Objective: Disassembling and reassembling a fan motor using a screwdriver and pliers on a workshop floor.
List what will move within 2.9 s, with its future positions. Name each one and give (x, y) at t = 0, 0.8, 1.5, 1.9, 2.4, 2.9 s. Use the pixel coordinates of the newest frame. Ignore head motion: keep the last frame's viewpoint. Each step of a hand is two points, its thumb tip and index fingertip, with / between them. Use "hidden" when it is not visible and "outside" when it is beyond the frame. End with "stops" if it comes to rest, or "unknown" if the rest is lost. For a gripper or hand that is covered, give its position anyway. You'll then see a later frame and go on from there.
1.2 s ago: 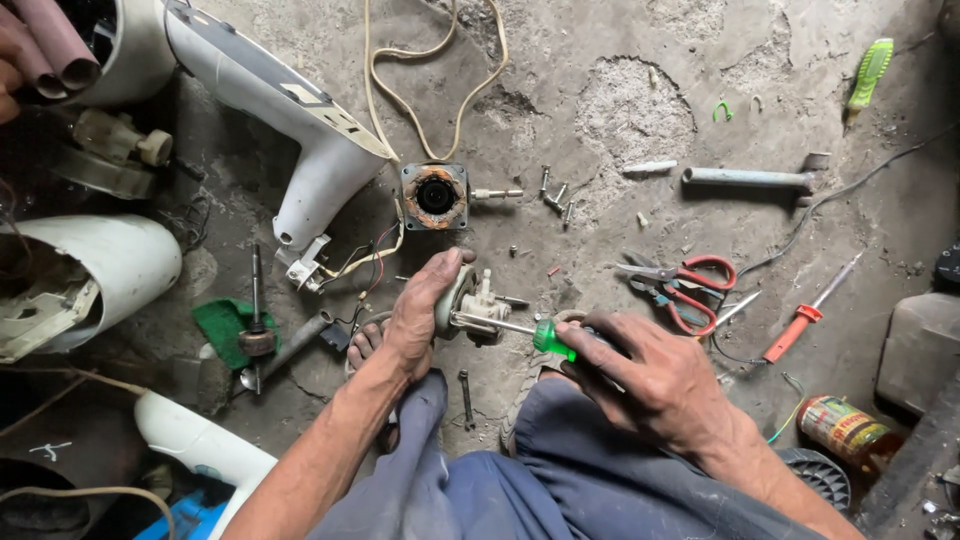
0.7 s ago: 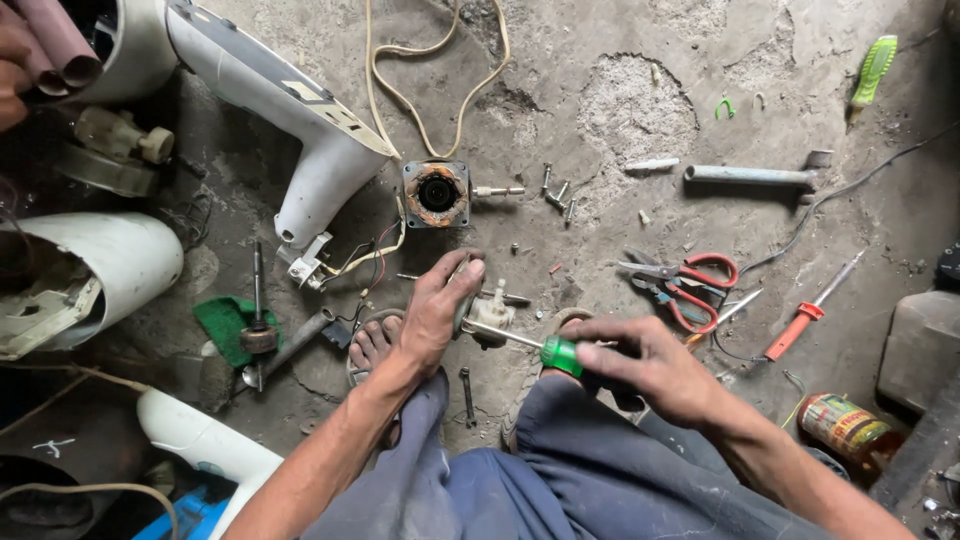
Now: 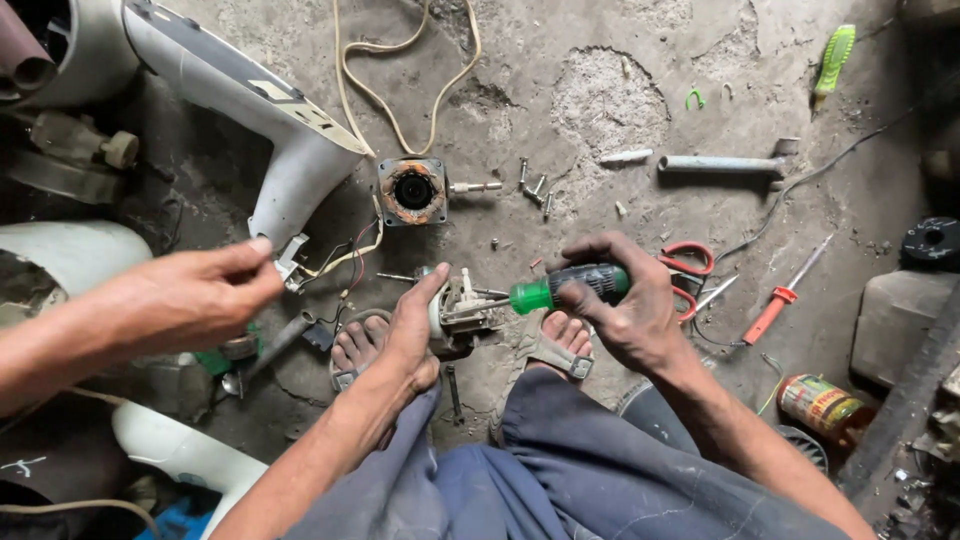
green and black handled screwdriver: (540, 294) (551, 303) (560, 314) (562, 321) (564, 328) (562, 309)
motor end cover with white gearbox: (456, 312) (468, 312) (478, 316) (481, 321) (479, 313) (477, 301)
left hand: (441, 271)/(449, 282) (453, 262)/(455, 266) (464, 272)/(474, 275) (461, 272)/(473, 271) (455, 270)/(467, 262) (459, 252)/(461, 246)
right hand: (543, 292)/(556, 256) (578, 307)/(576, 275) (595, 334)/(594, 309) (603, 296)/(593, 283) (563, 341)/(578, 310) (545, 329)/(562, 289)

